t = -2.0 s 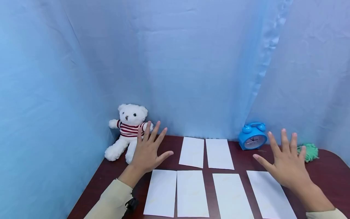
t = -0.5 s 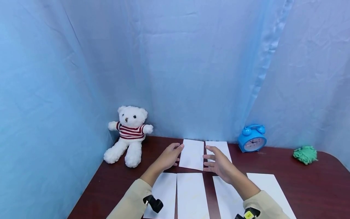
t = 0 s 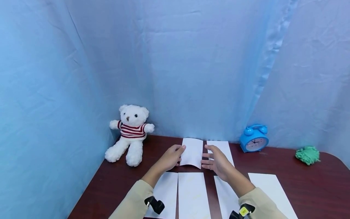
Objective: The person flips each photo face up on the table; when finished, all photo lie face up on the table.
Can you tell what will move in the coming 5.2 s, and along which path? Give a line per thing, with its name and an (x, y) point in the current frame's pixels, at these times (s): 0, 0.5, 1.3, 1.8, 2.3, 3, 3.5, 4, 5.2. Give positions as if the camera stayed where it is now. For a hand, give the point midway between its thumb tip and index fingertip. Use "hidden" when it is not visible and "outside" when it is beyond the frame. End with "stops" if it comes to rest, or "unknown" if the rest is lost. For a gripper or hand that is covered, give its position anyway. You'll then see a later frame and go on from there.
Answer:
photo of group by building: (192, 153) (190, 152) (191, 151) (192, 150) (191, 150) (189, 153) (185, 155) (185, 156) (181, 153)
left hand: (187, 146) (187, 147) (188, 148) (189, 149) (191, 142) (187, 140) (179, 143) (179, 143) (208, 148)
right hand: (208, 146) (206, 146) (208, 145) (209, 144) (207, 142) (194, 142) (188, 148) (204, 146) (231, 136)

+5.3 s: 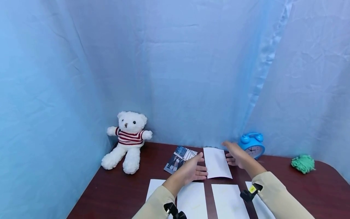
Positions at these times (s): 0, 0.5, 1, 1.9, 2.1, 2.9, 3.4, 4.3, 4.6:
pink sky silhouettes photo: (217, 163) (216, 163) (217, 161) (210, 160) stops
left hand: (206, 155) (206, 155) (209, 156) (208, 147) (206, 145) (206, 152) stops
right hand: (227, 144) (226, 145) (227, 141) (219, 139) (217, 138) (219, 150) (215, 152) (214, 151) (212, 150)

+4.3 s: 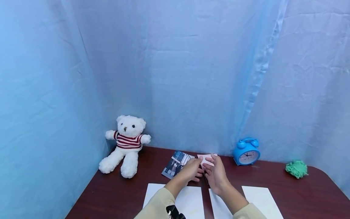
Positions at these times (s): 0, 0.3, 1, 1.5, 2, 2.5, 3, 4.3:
pink sky silhouettes photo: (208, 164) (209, 164) (210, 168) (214, 170) (212, 168) stops
steak dish photo: (153, 192) (153, 192) (153, 192) (153, 192) (153, 192) (153, 192) (153, 192) (156, 201)
left hand: (204, 157) (203, 156) (199, 156) (181, 157) (159, 165) (147, 173) (139, 186) (148, 201)
right hand: (211, 155) (209, 154) (209, 162) (207, 164) (203, 160) (202, 160) (182, 175) (178, 170)

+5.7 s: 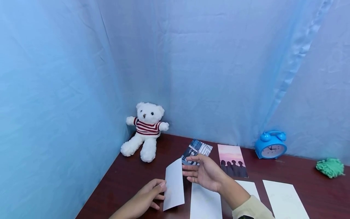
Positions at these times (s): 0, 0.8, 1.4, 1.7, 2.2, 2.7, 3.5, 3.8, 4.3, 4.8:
steak dish photo: (174, 186) (172, 187) (174, 180) (172, 184) (166, 190) (164, 193) (167, 191) stops
left hand: (167, 181) (171, 175) (169, 173) (165, 174) (161, 178) (161, 178) (185, 182) (192, 184) (194, 186) (198, 189)
right hand: (192, 157) (186, 160) (183, 163) (179, 169) (176, 177) (178, 178) (226, 161) (234, 161) (228, 166) (225, 167)

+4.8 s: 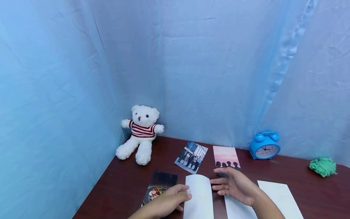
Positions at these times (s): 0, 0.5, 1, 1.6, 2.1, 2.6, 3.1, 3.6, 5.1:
family portrait photo: (240, 209) (240, 209) (240, 209) (240, 209) (240, 209) (240, 209) (240, 209) (240, 209) (243, 200)
left hand: (193, 190) (199, 192) (211, 206) (212, 206) (204, 198) (200, 197) (194, 197) (199, 217) (234, 197)
right hand: (220, 168) (220, 165) (218, 165) (217, 165) (216, 162) (209, 166) (201, 177) (222, 174) (257, 173)

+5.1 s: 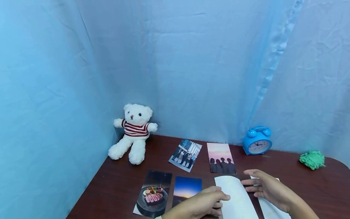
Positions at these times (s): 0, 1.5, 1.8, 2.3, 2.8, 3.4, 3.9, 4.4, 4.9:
family portrait photo: (236, 197) (238, 199) (238, 198) (238, 199) (229, 204) (229, 199) (226, 196) stops
white-backed photo: (272, 206) (272, 206) (272, 206) (272, 206) (272, 206) (272, 206) (272, 206) (272, 206) (284, 199)
left hand: (228, 193) (235, 188) (234, 185) (231, 183) (225, 183) (228, 192) (255, 194) (272, 208) (272, 207)
right hand: (250, 169) (240, 167) (241, 166) (235, 169) (225, 177) (250, 166) (283, 167) (283, 174) (279, 175)

